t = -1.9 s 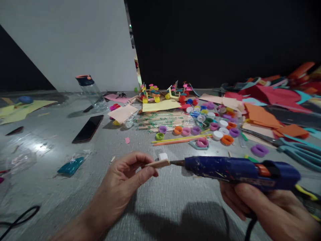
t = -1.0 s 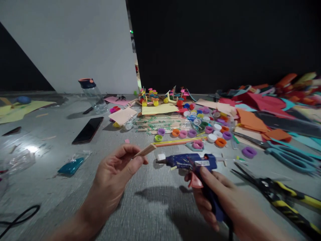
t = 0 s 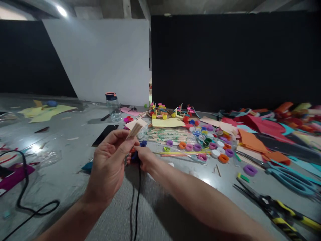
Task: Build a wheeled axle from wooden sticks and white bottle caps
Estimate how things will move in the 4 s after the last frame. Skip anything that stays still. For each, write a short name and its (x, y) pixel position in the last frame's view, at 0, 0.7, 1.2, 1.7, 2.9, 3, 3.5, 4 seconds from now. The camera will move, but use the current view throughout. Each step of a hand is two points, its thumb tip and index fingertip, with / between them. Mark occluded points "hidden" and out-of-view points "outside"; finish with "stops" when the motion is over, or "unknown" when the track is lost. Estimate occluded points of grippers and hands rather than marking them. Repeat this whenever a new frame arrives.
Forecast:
bundle of short wooden sticks: (133, 133) (179, 153) (206, 172) (196, 180) (194, 187) stops
white bottle cap wheel: (171, 165) (171, 165) (172, 167) (174, 179) (179, 188) stops
left hand: (137, 137)/(134, 135) (182, 159)/(182, 159) (171, 173)/(181, 163) (177, 180)/(181, 172) (182, 186)/(186, 180) stops
right hand: (131, 139)/(126, 149) (180, 153)/(181, 158) (205, 166)/(208, 180) (197, 178)/(201, 192) (196, 185)/(197, 194) (196, 185)/(196, 195) (194, 185)/(197, 194) (192, 183)/(194, 192)

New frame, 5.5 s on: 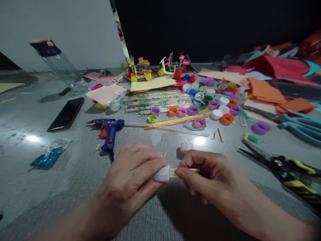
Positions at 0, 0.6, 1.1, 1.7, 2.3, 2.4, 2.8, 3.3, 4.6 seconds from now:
bundle of short wooden sticks: (177, 173) (177, 172) (180, 166) (180, 166) (179, 166) (179, 166) (178, 163) (176, 169) (178, 171)
white bottle cap wheel: (162, 174) (162, 173) (161, 168) (161, 168) (161, 168) (160, 168) (158, 166) (160, 171) (162, 172)
left hand: (163, 174)/(171, 168) (166, 174)/(171, 168) (166, 174)/(167, 164) (166, 172)/(167, 165) (167, 171)/(168, 164) (167, 171)/(168, 163) (164, 171)/(163, 162) (164, 174)/(166, 166) (165, 175)/(167, 171)
right hand: (174, 170)/(184, 184) (174, 169)/(184, 182) (179, 164)/(186, 181) (176, 161)/(186, 186) (175, 161)/(186, 185) (175, 161)/(185, 185) (179, 155)/(187, 181) (175, 168)/(181, 183) (173, 168)/(181, 184)

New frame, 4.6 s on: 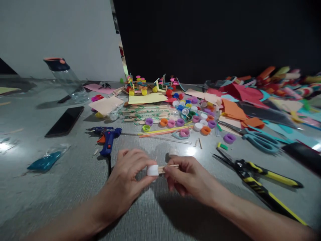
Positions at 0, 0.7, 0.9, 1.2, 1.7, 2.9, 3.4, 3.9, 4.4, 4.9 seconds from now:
bundle of short wooden sticks: (166, 169) (165, 169) (165, 169) (165, 169) (164, 169) (161, 181) (157, 178) (158, 158) (156, 168) (162, 183)
white bottle cap wheel: (153, 170) (152, 170) (152, 170) (152, 170) (152, 169) (145, 179) (146, 177) (150, 169) (155, 176) (160, 176)
left hand: (155, 173)/(157, 170) (155, 173)/(157, 169) (155, 172)/(157, 168) (154, 173)/(156, 169) (155, 172)/(157, 167) (144, 161)/(145, 154) (146, 181)/(149, 175) (151, 175)/(153, 162) (161, 186)/(158, 167) (158, 185)/(161, 169)
right hand: (161, 166)/(168, 180) (160, 165)/(166, 180) (160, 165)/(165, 180) (160, 165)/(164, 178) (160, 163)/(164, 178) (179, 152)/(182, 159) (165, 182)/(165, 179) (170, 174)/(170, 160) (161, 182)/(158, 171) (165, 184)/(158, 170)

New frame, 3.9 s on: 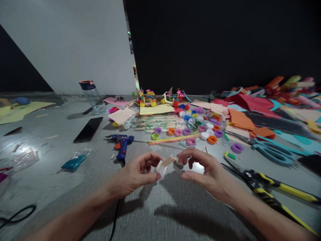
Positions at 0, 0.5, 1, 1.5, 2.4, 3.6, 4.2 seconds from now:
bundle of short wooden sticks: (168, 161) (167, 169) (172, 182) (178, 194) (176, 172) (168, 170) (168, 171)
white bottle cap wheel: (161, 170) (166, 175) (170, 175) (169, 181) (162, 172) (155, 170) (156, 172)
white bottle cap wheel: (180, 161) (180, 161) (180, 161) (180, 161) (180, 161) (180, 169) (179, 170)
left hand: (162, 176)/(164, 165) (171, 185)/(168, 169) (168, 185)/(171, 170) (159, 182)/(171, 172) (160, 178)/(165, 171) (153, 174)/(156, 170) (158, 175)/(160, 173)
right hand: (179, 174)/(178, 164) (171, 183)/(169, 172) (174, 184)/(169, 171) (174, 188)/(166, 176) (182, 161)/(177, 153) (185, 172)/(181, 171) (185, 173)/(181, 172)

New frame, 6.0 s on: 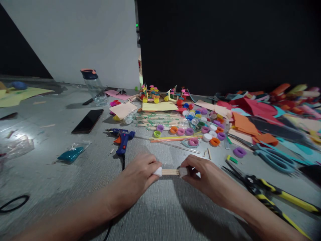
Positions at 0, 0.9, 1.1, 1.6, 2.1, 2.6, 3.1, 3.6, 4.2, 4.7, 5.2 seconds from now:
bundle of short wooden sticks: (171, 172) (171, 172) (171, 172) (171, 173) (171, 174) (172, 174) (172, 175) (177, 161) (172, 161) (167, 176) (163, 172)
white bottle cap wheel: (158, 172) (158, 172) (158, 173) (158, 173) (158, 173) (158, 173) (159, 172) (161, 163) (172, 176) (175, 181) (174, 176)
white bottle cap wheel: (183, 172) (184, 172) (184, 173) (184, 173) (184, 174) (185, 175) (183, 174) (187, 166) hidden hidden hidden
left hand: (158, 175)/(163, 173) (158, 176)/(163, 170) (158, 177)/(163, 170) (159, 178)/(163, 171) (159, 179)/(163, 171) (164, 178)/(167, 160) (159, 177)/(163, 170) (160, 167)/(162, 161) (170, 178)/(173, 168) (174, 196)/(176, 175) (166, 182)/(162, 170)
right hand: (187, 173)/(185, 175) (188, 174)/(184, 175) (188, 174)/(184, 177) (187, 175)/(183, 178) (187, 176)/(181, 176) (191, 183)/(184, 173) (190, 176)/(189, 178) (190, 166)/(189, 160) (186, 200)/(180, 171) (181, 188)/(176, 176) (179, 183)/(178, 180)

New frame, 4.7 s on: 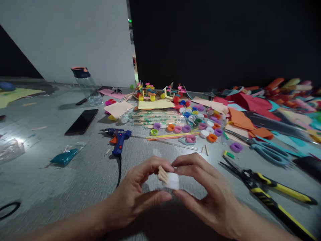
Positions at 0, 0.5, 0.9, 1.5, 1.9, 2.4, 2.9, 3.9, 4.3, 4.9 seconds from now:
bundle of short wooden sticks: (163, 175) (159, 172) (161, 170) (161, 178) (159, 180) (160, 183) (161, 178) (167, 184) (164, 191) (164, 186)
white bottle cap wheel: (172, 181) (171, 175) (171, 176) (161, 195) (157, 199) (153, 204) (153, 198) (158, 199) (157, 200) (157, 197)
white bottle cap wheel: hidden hidden hidden (185, 165) (185, 165) (185, 165) (186, 164) (170, 175) (169, 176) (174, 164)
left hand: (171, 196)/(172, 174) (163, 181)/(158, 170) (170, 198)/(167, 161) (158, 177)/(165, 168) (164, 184)/(168, 185) (167, 188)/(167, 191) (167, 181)/(165, 188) (172, 187)/(171, 193) (170, 187)/(173, 185) (170, 187)/(169, 181)
right hand: (178, 187)/(172, 175) (176, 182)/(174, 179) (175, 183)/(174, 178) (166, 194)/(157, 189) (162, 199)/(154, 197) (163, 199)/(153, 190) (184, 168)/(181, 160) (176, 177)/(165, 167) (177, 179)/(162, 169) (181, 169)/(172, 156)

